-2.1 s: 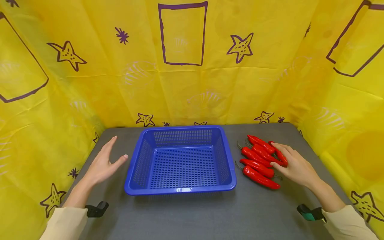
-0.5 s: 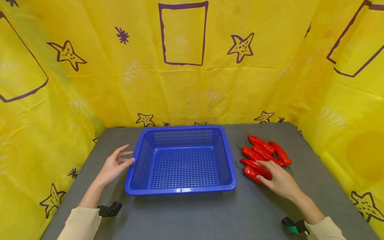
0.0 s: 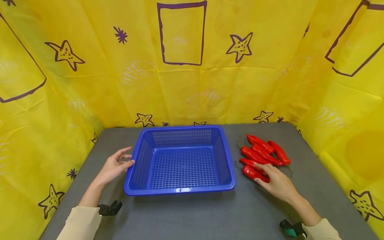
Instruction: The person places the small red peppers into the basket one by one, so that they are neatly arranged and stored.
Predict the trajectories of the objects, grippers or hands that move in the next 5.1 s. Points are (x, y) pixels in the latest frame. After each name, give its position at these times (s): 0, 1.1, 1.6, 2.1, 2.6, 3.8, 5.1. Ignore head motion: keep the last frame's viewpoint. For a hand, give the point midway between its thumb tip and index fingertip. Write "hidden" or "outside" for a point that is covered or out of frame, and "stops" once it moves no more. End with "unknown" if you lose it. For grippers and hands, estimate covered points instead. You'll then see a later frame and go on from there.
red pepper: (257, 177) (256, 177) (256, 177) (255, 177) (255, 177) (256, 164) (242, 142)
right hand: (255, 174) (251, 176) (251, 175) (250, 176) (251, 176) (252, 162) (238, 139)

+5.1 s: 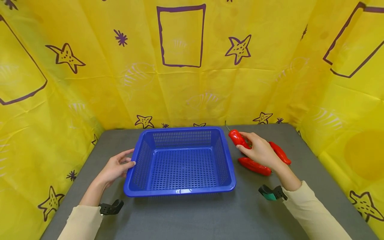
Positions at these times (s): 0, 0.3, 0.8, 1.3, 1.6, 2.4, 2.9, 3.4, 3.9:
red pepper: (242, 143) (234, 140) (221, 137) (210, 137) (204, 138) (192, 144) (183, 150) (173, 155) (169, 159)
right hand: (237, 140) (229, 136) (216, 134) (205, 134) (199, 135) (186, 138) (177, 141) (167, 147) (163, 151)

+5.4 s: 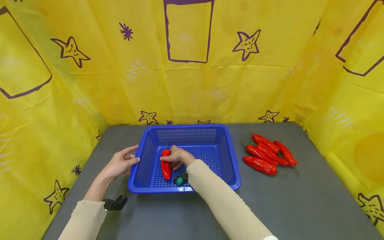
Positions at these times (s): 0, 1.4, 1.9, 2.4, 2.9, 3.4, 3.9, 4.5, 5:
red pepper: (166, 165) (159, 166) stops
right hand: (162, 158) (159, 159) (157, 161) (158, 161) (159, 158) (163, 152) (165, 145) (179, 136) (198, 131)

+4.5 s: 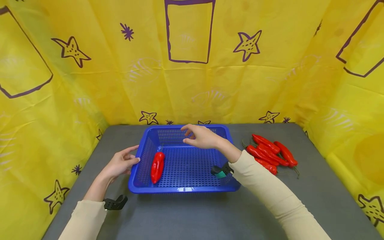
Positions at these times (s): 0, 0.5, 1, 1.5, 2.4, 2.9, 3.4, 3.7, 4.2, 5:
right hand: (179, 136) (198, 131) (224, 131) (242, 140) (256, 155) (259, 160) (258, 165) (258, 166) (261, 169) (280, 165)

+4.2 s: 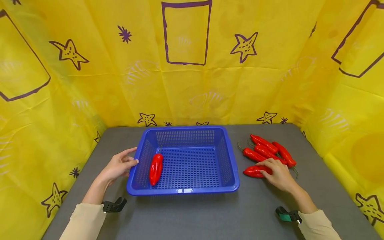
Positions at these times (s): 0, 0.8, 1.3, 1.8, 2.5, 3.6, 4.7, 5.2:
red pepper: (259, 171) (262, 173) (263, 172) (263, 172) (267, 172) (282, 177) (283, 175) (282, 170)
right hand: (259, 170) (278, 166) (277, 172) (277, 170) (280, 166) (281, 166) (279, 171) (278, 166)

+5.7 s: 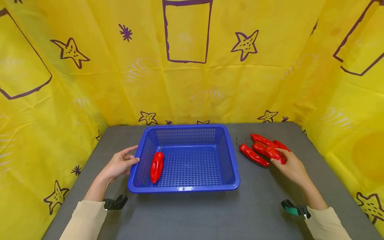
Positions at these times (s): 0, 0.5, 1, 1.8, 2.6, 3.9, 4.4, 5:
red pepper: (278, 159) (266, 150) (253, 139) (230, 134) (209, 137) (183, 147) (177, 154) (177, 162)
right hand: (274, 155) (262, 146) (251, 135) (227, 126) (205, 129) (178, 141) (172, 147) (171, 154)

